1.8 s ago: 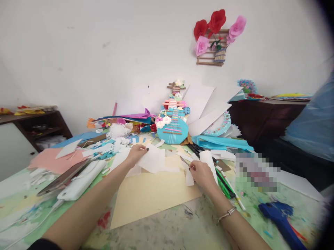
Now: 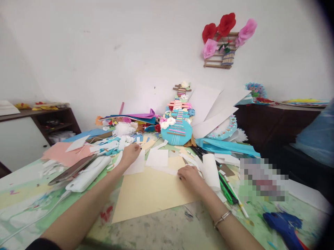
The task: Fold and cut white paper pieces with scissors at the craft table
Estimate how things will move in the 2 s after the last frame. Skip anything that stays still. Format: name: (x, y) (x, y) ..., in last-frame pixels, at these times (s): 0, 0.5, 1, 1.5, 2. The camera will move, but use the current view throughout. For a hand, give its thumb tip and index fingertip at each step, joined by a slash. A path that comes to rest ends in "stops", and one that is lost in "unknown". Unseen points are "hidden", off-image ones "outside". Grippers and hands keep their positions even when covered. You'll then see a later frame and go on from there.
stack of white tissue sheets: (135, 165) (132, 163) (133, 162) (131, 155) (157, 174)
left hand: (140, 149)/(141, 149) (126, 159)/(124, 152) (131, 159)/(123, 146) (134, 152)/(134, 149) (153, 164)/(158, 160)
right hand: (183, 176)/(179, 179) (199, 162)/(195, 159) (207, 162)/(201, 156) (194, 174)/(191, 172) (169, 185)/(162, 166)

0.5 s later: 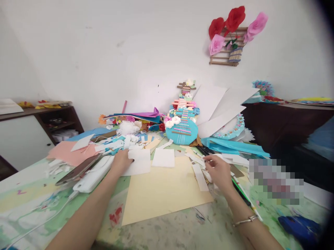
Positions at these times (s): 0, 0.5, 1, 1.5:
stack of white tissue sheets: (138, 162) (139, 162) (139, 155) (167, 173)
left hand: (132, 158)/(129, 151) (137, 158)/(128, 146) (141, 152)/(140, 149) (162, 165)/(166, 160)
right hand: (208, 163)/(204, 160) (216, 163)/(210, 156) (202, 174)/(200, 172) (179, 187)/(172, 167)

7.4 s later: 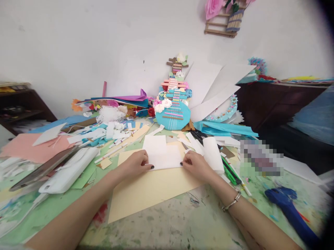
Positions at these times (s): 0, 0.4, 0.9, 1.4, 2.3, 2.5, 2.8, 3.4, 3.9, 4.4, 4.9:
left hand: (152, 165)/(143, 168) (150, 164)/(141, 167) (148, 161)/(144, 164) (149, 164)/(141, 169) (145, 166)/(145, 166) (149, 169)/(156, 171) (159, 173)/(163, 171) (159, 173)/(167, 169) (147, 171)/(148, 179) (139, 176)/(144, 181) (139, 176)/(144, 181)
right hand: (185, 162)/(186, 166) (185, 163)/(186, 166) (185, 163)/(186, 166) (185, 163)/(186, 166) (186, 163)/(185, 163) (186, 163)/(185, 163) (186, 163)/(182, 163) (174, 186)/(168, 171) (179, 181)/(173, 169) (184, 177)/(181, 167) (187, 177)/(186, 180)

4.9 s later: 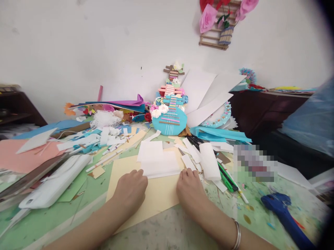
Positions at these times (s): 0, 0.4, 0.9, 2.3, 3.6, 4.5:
stack of white tissue sheets: (161, 165) (160, 166) (160, 166) (161, 166) (159, 186) (152, 175)
left hand: (134, 186)/(140, 190) (136, 182)/(132, 192) (131, 189)/(133, 193) (150, 177)/(146, 185) (163, 183)/(167, 173) (161, 173)/(161, 166)
right hand: (184, 185)/(183, 188) (183, 188)/(181, 192) (182, 188)/(180, 192) (175, 174)/(177, 175) (179, 169)/(180, 156) (184, 163)/(187, 163)

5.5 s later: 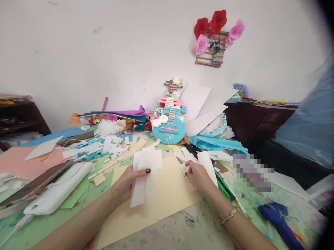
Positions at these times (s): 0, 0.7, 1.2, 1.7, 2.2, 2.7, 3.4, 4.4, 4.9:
gold-handled scissors: (184, 163) (186, 168) (188, 168) (177, 175) (171, 190) (170, 190) stops
stack of white tissue sheets: (144, 178) (145, 177) (144, 172) (141, 167) (138, 166) (140, 167) (146, 171) stops
left hand: (151, 171)/(152, 165) (152, 172)/(153, 165) (149, 167)/(151, 164) (146, 165)/(147, 159) (143, 161)/(146, 158) (145, 162)/(148, 160) (154, 171)/(156, 166) (156, 174)/(156, 166) (156, 174)/(156, 166)
right hand: (191, 172)/(186, 166) (187, 171)/(184, 170) (192, 174)/(190, 165) (181, 173)/(170, 178) (175, 184)/(165, 202) (175, 184)/(163, 202) (175, 183)/(162, 198) (177, 188)/(164, 199) (175, 185)/(163, 200)

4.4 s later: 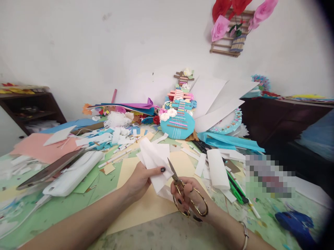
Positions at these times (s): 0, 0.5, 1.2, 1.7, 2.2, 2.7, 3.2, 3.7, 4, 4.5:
gold-handled scissors: (179, 184) (178, 185) (179, 186) (177, 186) (177, 186) (179, 187) (179, 188) (177, 197) (178, 198) (176, 201)
stack of white tissue sheets: (154, 165) (154, 164) (160, 170) (158, 167) (156, 167) (162, 173) (162, 172) (155, 181) (158, 187) (159, 198)
left hand: (165, 168)/(165, 161) (164, 169)/(165, 160) (169, 174)/(170, 169) (165, 169)/(168, 164) (165, 168)/(164, 164) (171, 176)/(171, 174) (167, 174)/(169, 165) (146, 169)/(156, 152) (150, 177)/(154, 173) (153, 182)/(157, 180)
right hand: (188, 186)/(173, 195) (186, 183)/(171, 196) (189, 180)/(175, 181) (186, 186)/(174, 181) (185, 187)/(172, 182) (186, 185)/(173, 181) (186, 191)/(178, 180) (176, 205)/(176, 186) (180, 210)/(175, 187) (182, 207)/(171, 192)

